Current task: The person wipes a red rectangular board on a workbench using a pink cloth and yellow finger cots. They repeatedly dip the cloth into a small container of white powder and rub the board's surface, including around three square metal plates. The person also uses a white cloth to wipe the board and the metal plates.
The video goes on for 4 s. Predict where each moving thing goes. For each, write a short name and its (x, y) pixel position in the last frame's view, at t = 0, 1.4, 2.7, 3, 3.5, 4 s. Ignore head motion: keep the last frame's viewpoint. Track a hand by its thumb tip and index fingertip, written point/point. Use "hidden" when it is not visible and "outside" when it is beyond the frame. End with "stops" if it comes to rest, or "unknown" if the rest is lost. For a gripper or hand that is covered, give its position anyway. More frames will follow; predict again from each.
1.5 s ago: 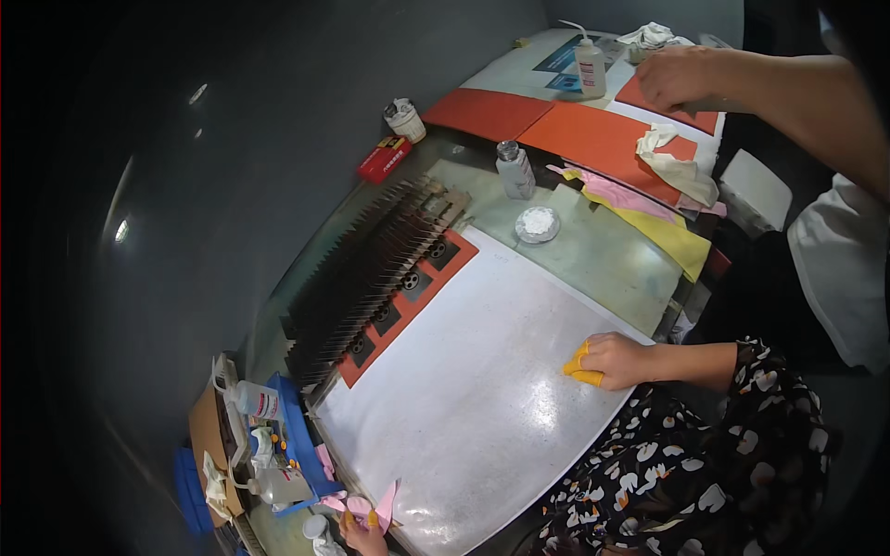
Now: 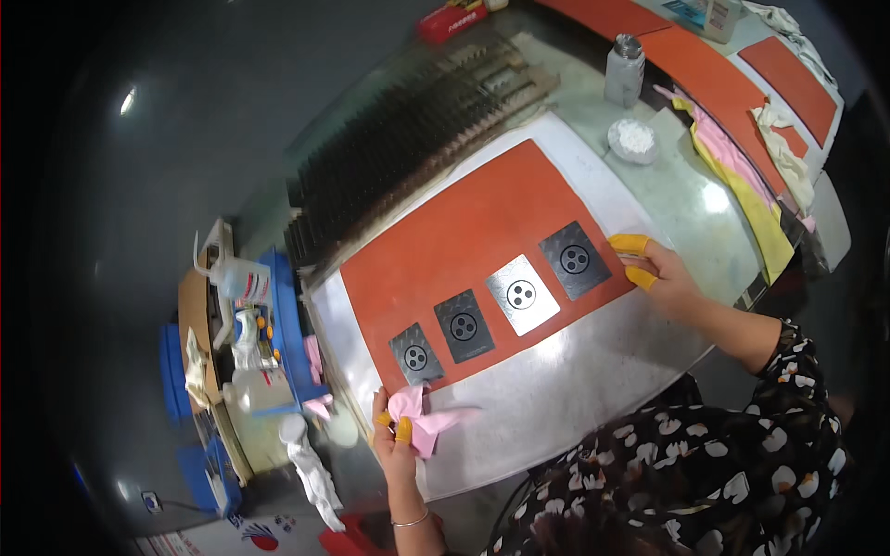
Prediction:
pink wiping cloth: (419, 418) (591, 374) (608, 382) (609, 377) (608, 372) (615, 382)
left hand: (405, 419)/(393, 398) (546, 357)/(548, 351) (577, 368)/(580, 358) (582, 364)/(585, 347) (547, 378)/(524, 349) (623, 386)/(587, 338)
right hand: (628, 270)/(616, 242) (607, 333)/(591, 316) (611, 360)/(602, 355) (623, 360)/(627, 343) (617, 362)/(618, 360) (624, 371)/(625, 376)

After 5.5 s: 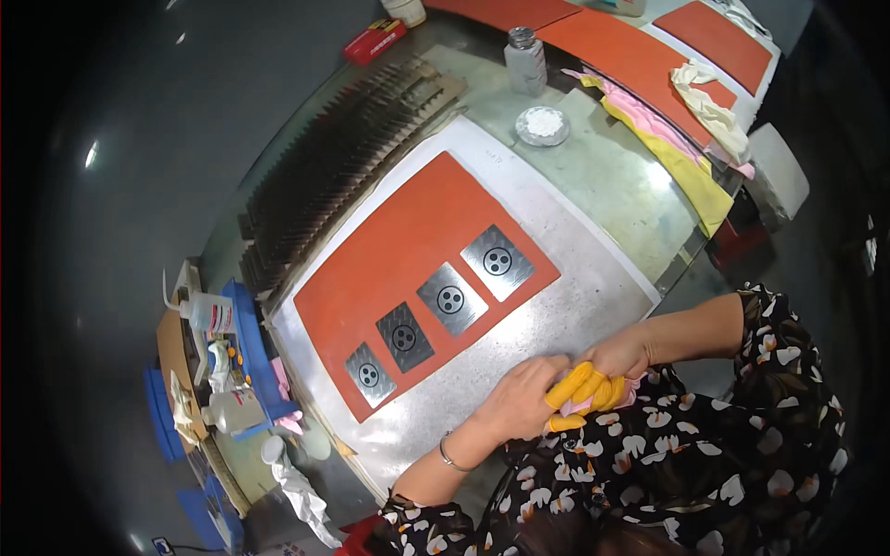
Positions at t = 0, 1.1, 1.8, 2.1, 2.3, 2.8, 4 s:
pink wiping cloth: (601, 399) (696, 133) (590, 23) (529, 19) (584, 35) (696, 168) (608, 119)
left hand: (578, 415)/(577, 364) (536, 288)/(532, 263) (397, 337)/(381, 316) unknown
right hand: (569, 390)/(567, 403) (657, 80)/(647, 84) (530, 41)/(526, 34) (532, 32)/(522, 26) (585, 43)/(584, 36) (629, 177)/(626, 171) (560, 128)/(564, 124)

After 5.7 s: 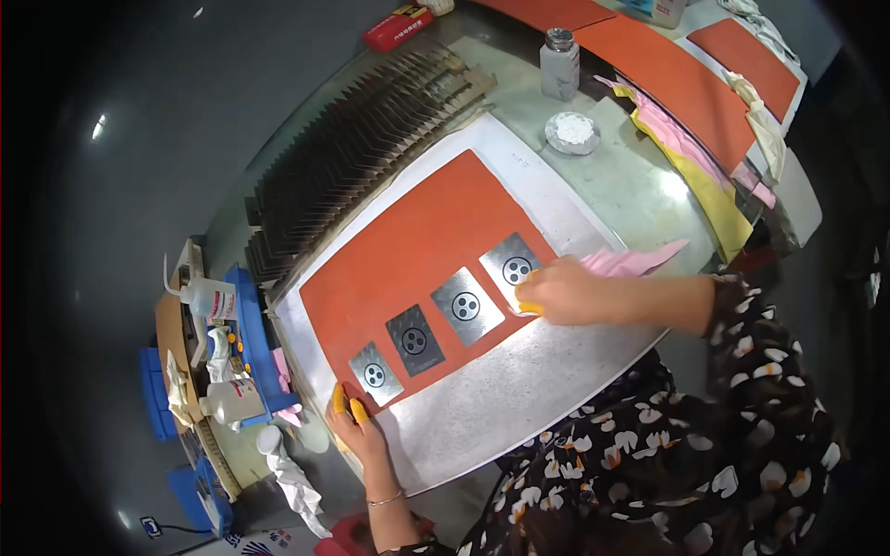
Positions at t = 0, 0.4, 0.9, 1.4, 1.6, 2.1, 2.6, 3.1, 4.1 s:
pink wiping cloth: (609, 265) (635, 283) (597, 269) (589, 273) (587, 271) (576, 269) (575, 247) (552, 234) (567, 212)
right hand: (532, 304)/(534, 298) (555, 306)/(556, 307) (539, 301)/(529, 295) (522, 309)/(516, 304) (519, 312)/(512, 306) (518, 317)/(515, 311) (521, 286)/(518, 287) (500, 272)/(493, 272) (517, 248)/(508, 246)

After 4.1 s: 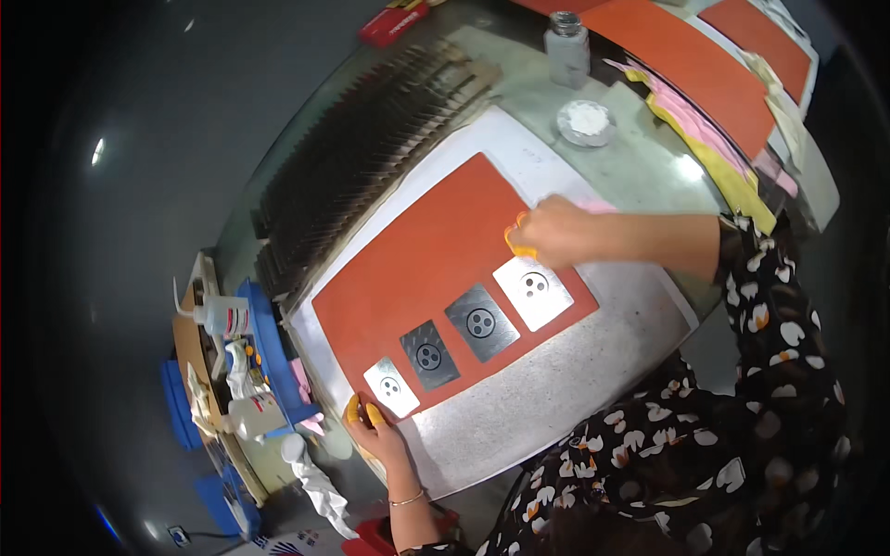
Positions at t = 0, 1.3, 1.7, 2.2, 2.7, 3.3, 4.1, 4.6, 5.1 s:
pink wiping cloth: (587, 208) hidden hidden (680, 123) (655, 103) (599, 264) (590, 281) (592, 287) (583, 279)
left hand: (369, 409)/(360, 399) (367, 411)/(370, 413) (365, 419)/(375, 423) (364, 412)/(357, 407) stops
right hand: (536, 249)/(527, 247) (571, 26)/(560, 18) (573, 20)/(564, 11) (600, 117)/(604, 111) (609, 111)/(617, 104) (517, 329)/(518, 324) (507, 336)/(501, 333) (514, 347)/(510, 342) (514, 328)/(512, 325)

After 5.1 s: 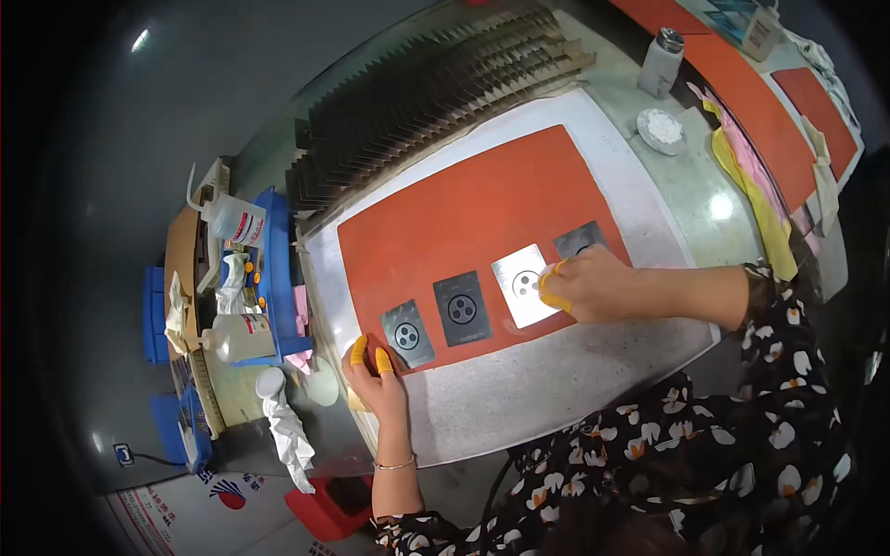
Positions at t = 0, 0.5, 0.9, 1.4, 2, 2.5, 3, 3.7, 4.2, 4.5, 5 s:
pink wiping cloth: (635, 267) (628, 258) (590, 226) (598, 225) (595, 226) (610, 226) (629, 222) (590, 239) (594, 244) (593, 241) (653, 263)
right hand: (560, 295)/(558, 292) (526, 289)/(525, 288) (533, 259)/(527, 255) (518, 261)/(521, 254) (525, 263)/(518, 261) (528, 265)/(520, 263) (525, 250)/(520, 246) (530, 273)/(527, 271) (524, 277)/(519, 272) (525, 268)/(521, 263) (564, 321)/(569, 314)

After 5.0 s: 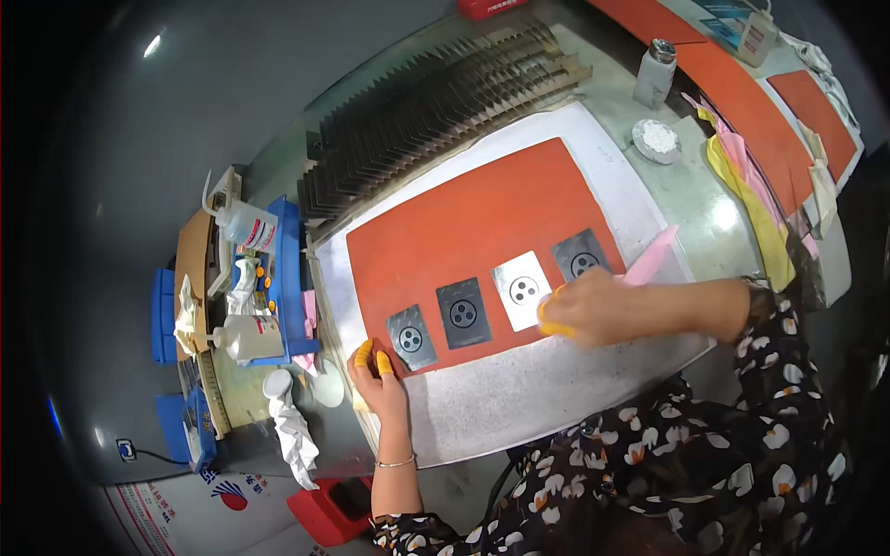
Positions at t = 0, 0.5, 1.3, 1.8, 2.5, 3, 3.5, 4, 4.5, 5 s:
pink wiping cloth: (640, 268) (738, 65) (721, 118) (718, 128) (568, 238) (591, 236) (612, 257) (583, 286) (587, 284) (505, 310)
left hand: (380, 354)/(371, 343) (388, 352)/(382, 352) (370, 357)/(366, 351) (371, 358)/(364, 351) (470, 356)/(434, 287) (463, 364)/(440, 299) (449, 366)/(418, 307) (422, 373)/(397, 318) (406, 370)/(377, 337) (429, 384)/(421, 368)
right hand: (556, 328)/(560, 321) (681, 52)/(679, 45) (678, 139)/(681, 133) (674, 133)/(679, 131) (508, 272)/(510, 265) (528, 271)/(530, 264) (557, 299)/(553, 296) (529, 327)/(527, 323) (512, 326)/(519, 319) (465, 349)/(463, 342)

